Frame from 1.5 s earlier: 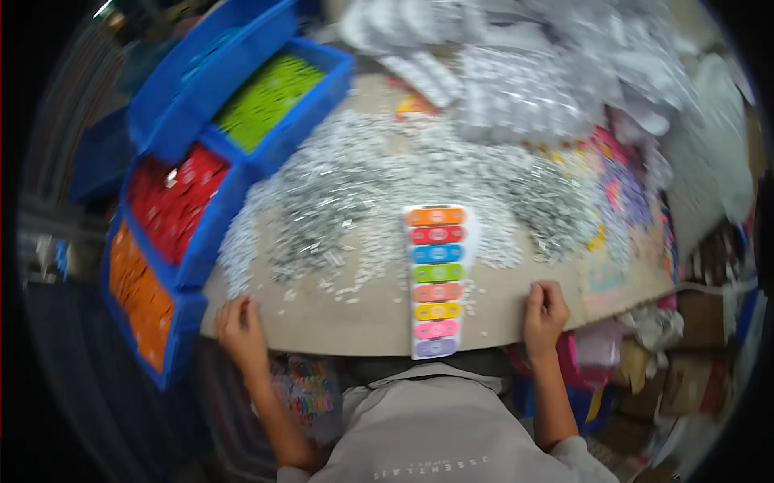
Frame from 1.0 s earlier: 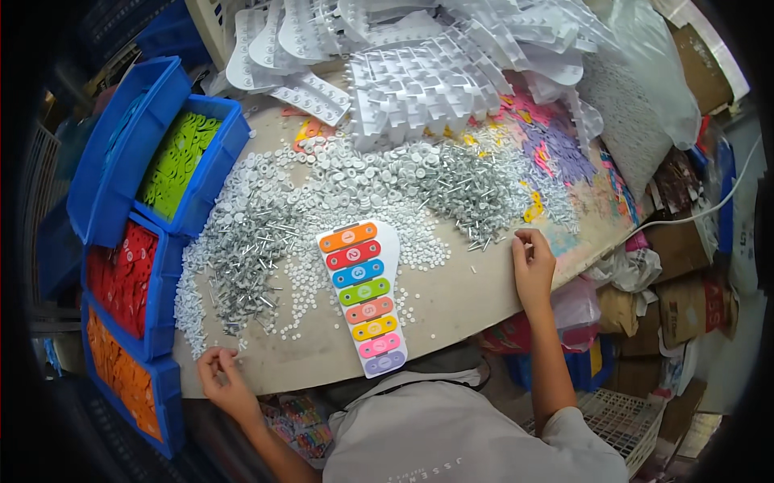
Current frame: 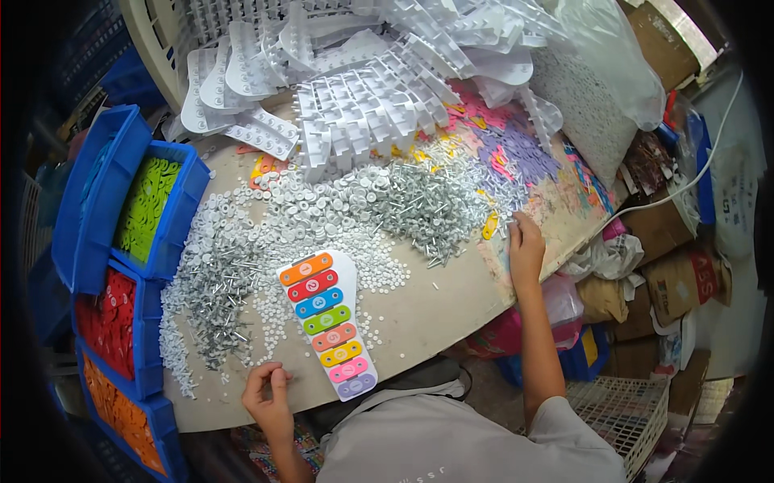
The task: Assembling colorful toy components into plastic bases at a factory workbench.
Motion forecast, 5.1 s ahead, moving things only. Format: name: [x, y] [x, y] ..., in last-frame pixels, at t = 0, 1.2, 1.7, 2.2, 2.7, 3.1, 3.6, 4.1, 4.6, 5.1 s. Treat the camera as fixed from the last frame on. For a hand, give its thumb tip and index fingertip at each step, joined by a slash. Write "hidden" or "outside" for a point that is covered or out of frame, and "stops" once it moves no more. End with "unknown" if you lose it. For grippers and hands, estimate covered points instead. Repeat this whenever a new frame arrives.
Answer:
left hand: [276, 370]/[276, 366] [291, 269]/[296, 268] [306, 262]/[299, 277] [314, 259]/[303, 273] [191, 363]/[188, 359] [206, 387]/[201, 383] [238, 366]/[236, 363] [291, 293]/[298, 290] [303, 282]/[290, 275] [311, 283]/[298, 282]
right hand: [514, 225]/[515, 216] [338, 254]/[339, 248] [333, 255]/[351, 260] [336, 252]/[359, 259] [519, 216]/[521, 212] [525, 229]/[528, 226] [514, 235]/[516, 227] [351, 269]/[350, 265] [343, 270]/[356, 247] [337, 274]/[351, 257]

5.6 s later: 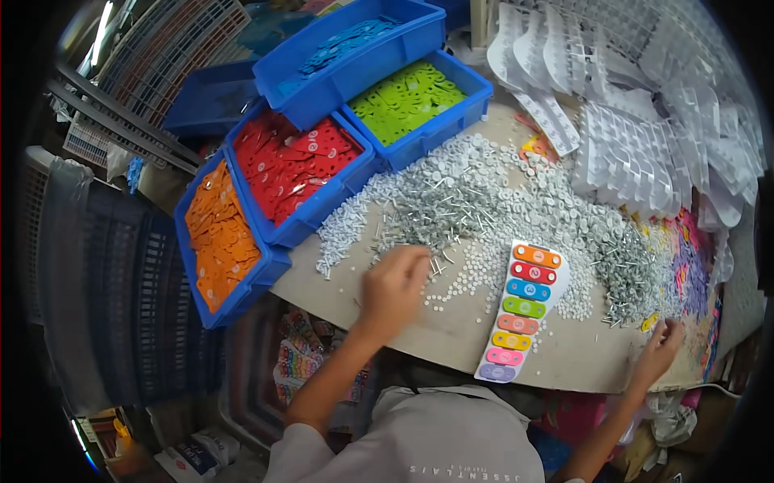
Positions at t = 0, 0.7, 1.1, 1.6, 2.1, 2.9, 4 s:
small white plastic pin: hidden hidden [641, 333] [546, 293] hidden hidden [544, 293]
left hand: [424, 259]/[424, 256] [358, 241]/[355, 241] [439, 278]/[443, 272] [505, 283]/[508, 283] [507, 288]/[506, 281] [507, 286]/[503, 281] [485, 285]/[478, 261]
right hand: [659, 323]/[663, 319] [659, 346]/[662, 346] [636, 320]/[638, 319] [543, 295]/[544, 298] [540, 293]/[563, 280] [539, 294]/[557, 274] [589, 314]/[598, 305]

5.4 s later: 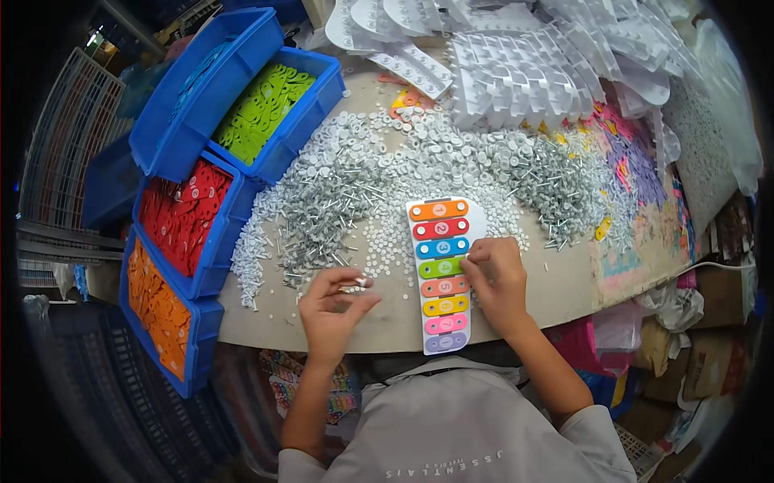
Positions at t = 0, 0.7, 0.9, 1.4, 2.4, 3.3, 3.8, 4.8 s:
small white plastic pin: [365, 283] hidden hidden hidden [424, 269] stops
small white plastic pin: hidden hidden hidden hidden hidden [587, 253] [465, 284] hidden
left hand: [365, 285]/[358, 271] [424, 270]/[423, 270] [424, 267]/[421, 264] [435, 267]/[424, 253] [271, 285]/[267, 280] [361, 293]/[358, 291] [425, 295]/[428, 289] [437, 286]/[427, 261]
right hand: [470, 264]/[475, 259] [465, 263]/[479, 269] [463, 262]/[475, 268] [461, 265]/[465, 265] [620, 240]/[625, 235] [590, 260]/[591, 257] [476, 292]/[476, 287] [464, 283]/[472, 294]

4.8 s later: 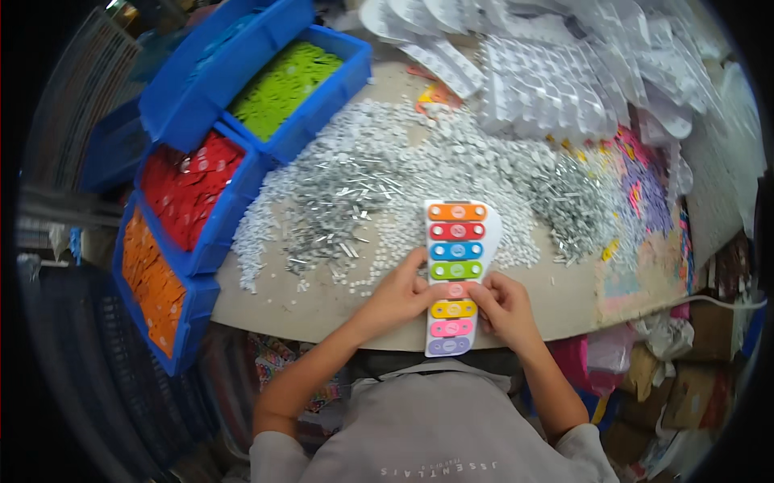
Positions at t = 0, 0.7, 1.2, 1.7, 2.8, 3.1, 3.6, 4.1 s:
left hand: [447, 289]/[439, 262] [276, 243]/[272, 239] [327, 267]/[329, 265] [433, 316]/[437, 312] [439, 307]/[427, 272] [329, 286]/[325, 280] [263, 273]/[258, 267] [287, 280]/[280, 277]
right hand: [474, 290]/[480, 301] [623, 269]/[627, 263] [621, 273]/[623, 270] [488, 314]/[488, 308] [466, 305]/[471, 299] [626, 275]/[633, 271] [618, 278]/[618, 279] [485, 333]/[485, 329]

